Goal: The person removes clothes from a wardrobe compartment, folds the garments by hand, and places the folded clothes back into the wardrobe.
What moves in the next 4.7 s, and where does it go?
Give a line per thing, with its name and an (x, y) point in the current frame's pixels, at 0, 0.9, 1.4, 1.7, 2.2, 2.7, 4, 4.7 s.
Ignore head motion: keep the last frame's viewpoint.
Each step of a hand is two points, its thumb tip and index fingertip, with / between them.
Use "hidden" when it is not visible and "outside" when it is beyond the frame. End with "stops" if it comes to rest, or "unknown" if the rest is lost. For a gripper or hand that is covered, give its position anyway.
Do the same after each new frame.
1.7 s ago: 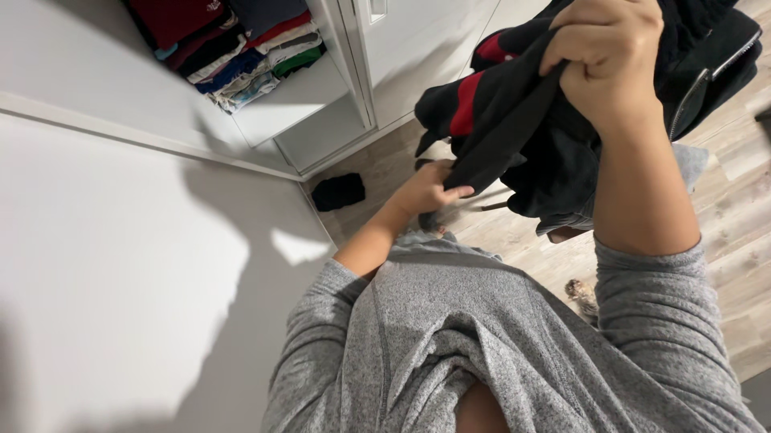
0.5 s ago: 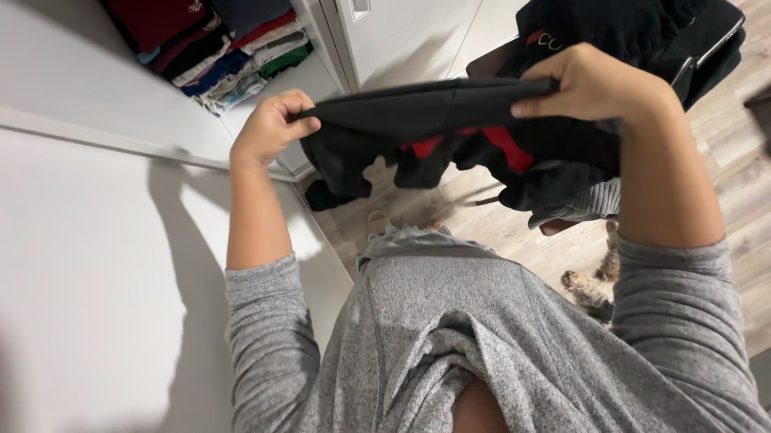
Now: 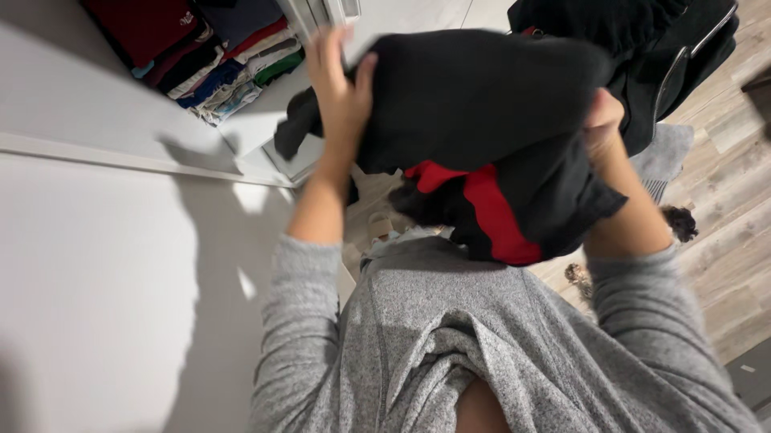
black jacket with red stripe: (464, 132) (534, 147) (526, 124) (534, 138) (484, 132) (473, 108) (427, 146) (418, 150)
left hand: (370, 58)/(346, 43) (426, 153)/(444, 139) (428, 172)/(419, 157) (434, 193)/(450, 140) (400, 123)/(382, 114) (387, 167)/(409, 135) (431, 169)/(441, 134) (409, 154)/(419, 122)
right hand: (570, 86)/(548, 89) (628, 78)/(599, 61) (669, 66)/(635, 37) (646, 77)/(610, 45) (563, 89)/(580, 68) (544, 55)/(558, 48) (499, 133)/(538, 81) (491, 81)/(496, 77)

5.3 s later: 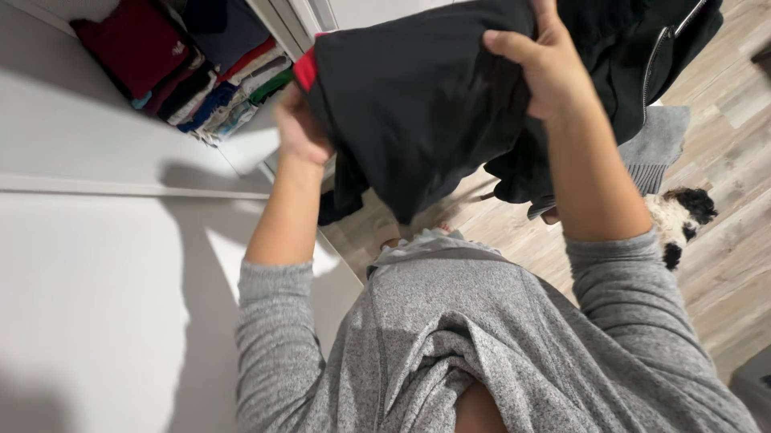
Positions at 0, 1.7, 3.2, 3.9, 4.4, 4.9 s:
black jacket with red stripe: (416, 102) (670, 39) (545, 113) (634, 156) (716, 40) (697, 51)
left hand: (354, 76)/(339, 50) (609, 54)/(664, 15) (500, 90)/(479, 17) (513, 156)/(514, 169) outside outside
right hand: (484, 51)/outside (757, 93)/outside (588, 174)/(601, 150) outside unknown

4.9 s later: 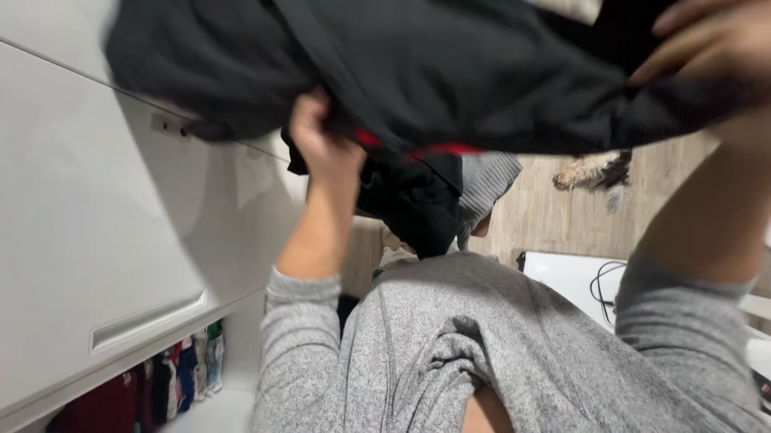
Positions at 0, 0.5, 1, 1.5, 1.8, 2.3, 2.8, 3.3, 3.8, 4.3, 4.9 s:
black jacket with red stripe: (410, 72) (411, 128) (418, 124) (432, 112) (399, 127) (381, 128) (368, 138) (367, 146) (397, 142) (346, 149) (369, 151)
left hand: (318, 101)/(329, 89) (401, 203)/(404, 215) (366, 58)/(357, 55) (376, 9)/outside (321, 117)/(282, 92) (427, 187)/(418, 147) (461, 212)/(457, 161) (452, 184)/(448, 159) (468, 207)/(491, 181) (424, 173)/(429, 158) (401, 176)/(421, 163)
right hand: (643, 87)/(654, 83) (552, 162)/(547, 150) (451, 162)/(452, 146) (476, 178)/(475, 147) (473, 214)/(459, 192) (475, 205)/(466, 172) (536, 161)/(525, 150) (496, 145)/(493, 107) (573, 141)/(578, 136) (419, 119)/(444, 77) (451, 116)/(454, 95)

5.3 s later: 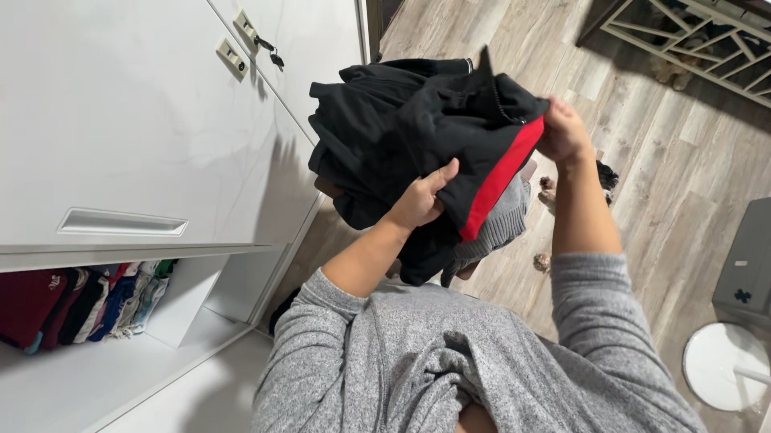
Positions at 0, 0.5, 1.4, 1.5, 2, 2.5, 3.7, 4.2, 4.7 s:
black jacket with red stripe: (428, 144) (420, 146) (453, 138) (471, 148) (399, 130) (395, 137) (332, 240) (259, 278) (222, 251)
left hand: (451, 161)/(472, 158) (446, 191)/(456, 180) (467, 164)/(453, 115) (494, 172)/(480, 118) (427, 152)/(427, 138) (310, 172)/(307, 168) (310, 282)/(324, 235) (253, 327)/(263, 298) (224, 311)/(228, 268)
right hand: (549, 102)/(532, 102) (499, 165)/(483, 159) (534, 137)/(533, 126) (566, 142)/(563, 132) (399, 143)/(401, 97) (411, 162)/(434, 112) (362, 206)/(337, 204) (392, 143)/(384, 133) (442, 80)/(439, 76)

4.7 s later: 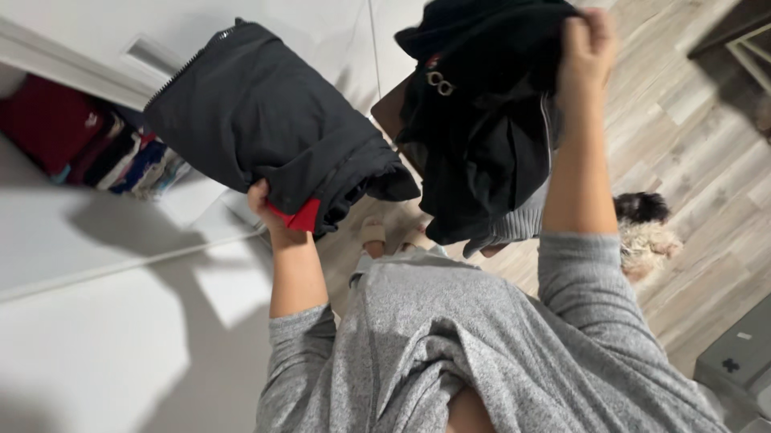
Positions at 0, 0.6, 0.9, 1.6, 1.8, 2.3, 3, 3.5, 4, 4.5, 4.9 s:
black jacket with red stripe: (277, 126) (288, 116) (287, 159) (344, 259) (322, 280) (294, 282) (260, 282) (240, 264) hidden hidden hidden
small folded black garment: (324, 206) (324, 206) (324, 206) (324, 206) (324, 206) (324, 206) (242, 321) hidden hidden hidden hidden
black garment with logo: (488, 54) (507, 128) stops
left hand: (262, 186)/(275, 147) (273, 173)/(284, 131) (282, 223)/(287, 184) (336, 295)/(343, 286) (297, 315)/(303, 294) (241, 314)/(250, 331) (235, 301)/(241, 302) (199, 272)/(202, 273) (247, 260)/(247, 247) (241, 281)/(235, 270) (300, 296)/(280, 276)
right hand: (572, 24)/(570, 18) (489, 152)/(491, 127) (403, 164)/(367, 170) (378, 275)/(369, 272) (363, 298)/(355, 291) (330, 296)/(319, 285) (287, 275)/(281, 272) (257, 248)/(260, 247) (277, 272)/(272, 257) (276, 284)/(265, 271) (296, 273)/(297, 271)

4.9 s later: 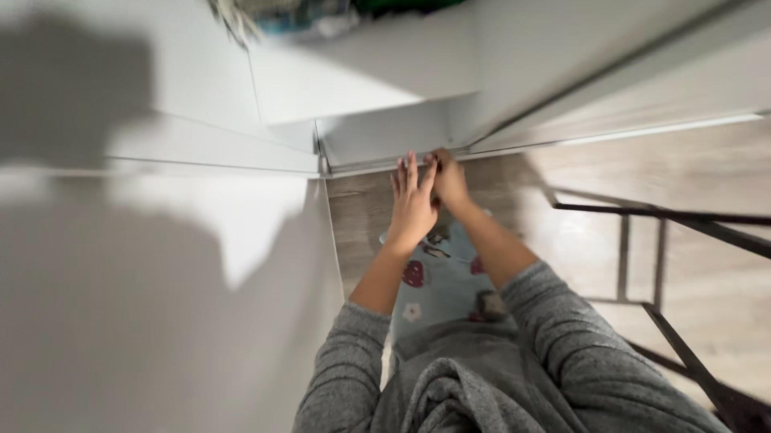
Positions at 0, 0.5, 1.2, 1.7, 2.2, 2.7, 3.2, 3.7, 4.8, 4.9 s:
left hand: (437, 201)/(433, 161) (606, 293)/(624, 249) outside outside unknown
right hand: (432, 163)/(432, 160) (657, 290)/(668, 254) outside unknown

